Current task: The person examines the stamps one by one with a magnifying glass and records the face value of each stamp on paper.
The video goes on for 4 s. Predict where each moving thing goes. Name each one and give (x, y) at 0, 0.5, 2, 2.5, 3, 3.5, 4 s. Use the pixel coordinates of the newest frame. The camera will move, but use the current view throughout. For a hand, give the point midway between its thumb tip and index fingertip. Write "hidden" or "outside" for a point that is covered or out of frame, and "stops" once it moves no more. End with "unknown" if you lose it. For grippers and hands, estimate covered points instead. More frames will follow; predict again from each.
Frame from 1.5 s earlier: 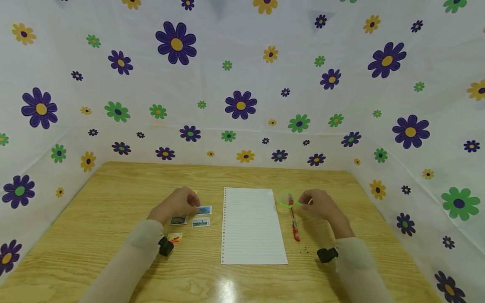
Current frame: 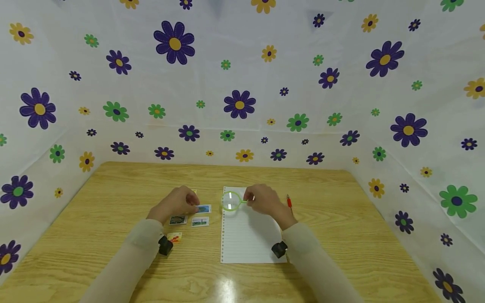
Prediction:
green magnifying glass: (236, 201) (225, 204) (216, 209) stops
right hand: (248, 201) (240, 203) (230, 207) stops

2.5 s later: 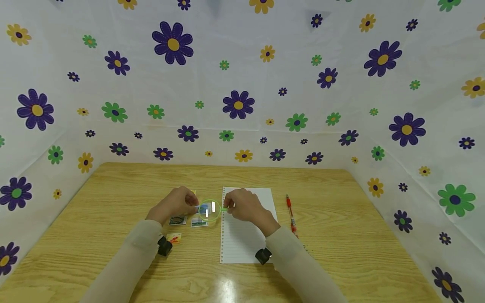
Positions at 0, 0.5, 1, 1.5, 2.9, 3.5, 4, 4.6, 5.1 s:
green magnifying glass: (214, 210) (215, 210) (215, 211) (214, 211) (214, 212) (250, 197) (285, 193) (304, 195) (306, 195)
right hand: (229, 209) (229, 209) (229, 209) (229, 210) (230, 209) (262, 199) (294, 198) (311, 200) (316, 202)

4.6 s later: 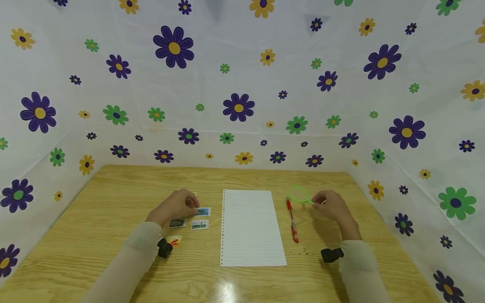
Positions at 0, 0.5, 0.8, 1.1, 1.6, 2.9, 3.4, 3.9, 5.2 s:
green magnifying glass: (305, 197) (307, 198) (310, 203) (314, 205) (316, 206) stops
left hand: (201, 209) (201, 208) (201, 208) (202, 205) (210, 208) (228, 230) stops
right hand: (312, 202) (317, 205) (320, 207) (323, 209) (326, 210) (326, 212) (315, 200) (293, 207) (291, 211)

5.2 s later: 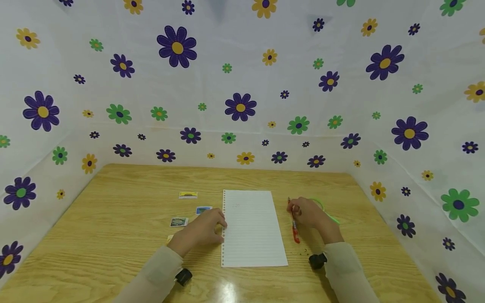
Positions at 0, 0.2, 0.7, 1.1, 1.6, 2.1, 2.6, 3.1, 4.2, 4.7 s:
red pen: (293, 221) (295, 221) (295, 223) (297, 225) (298, 226) (296, 226) (297, 231) (298, 201) (268, 194) (264, 193)
right hand: (292, 211) (293, 213) (293, 215) (295, 216) (296, 217) (295, 214) (295, 216) (288, 205) (252, 197) (248, 197)

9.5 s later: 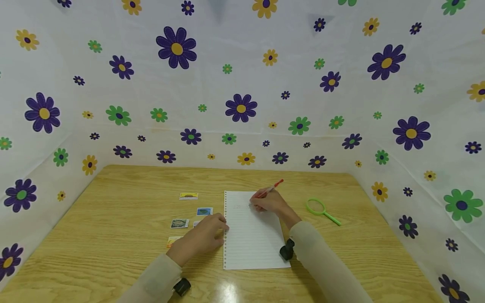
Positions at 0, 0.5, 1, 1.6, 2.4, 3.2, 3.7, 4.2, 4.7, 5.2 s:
red pen: (268, 191) (268, 192) (272, 194) (281, 202) (292, 214) (298, 223) (300, 228) (300, 229) (298, 231) (296, 232)
right hand: (252, 199) (252, 199) (256, 201) (268, 205) (285, 204) (294, 208) (296, 211) (297, 211) (295, 214) (295, 215)

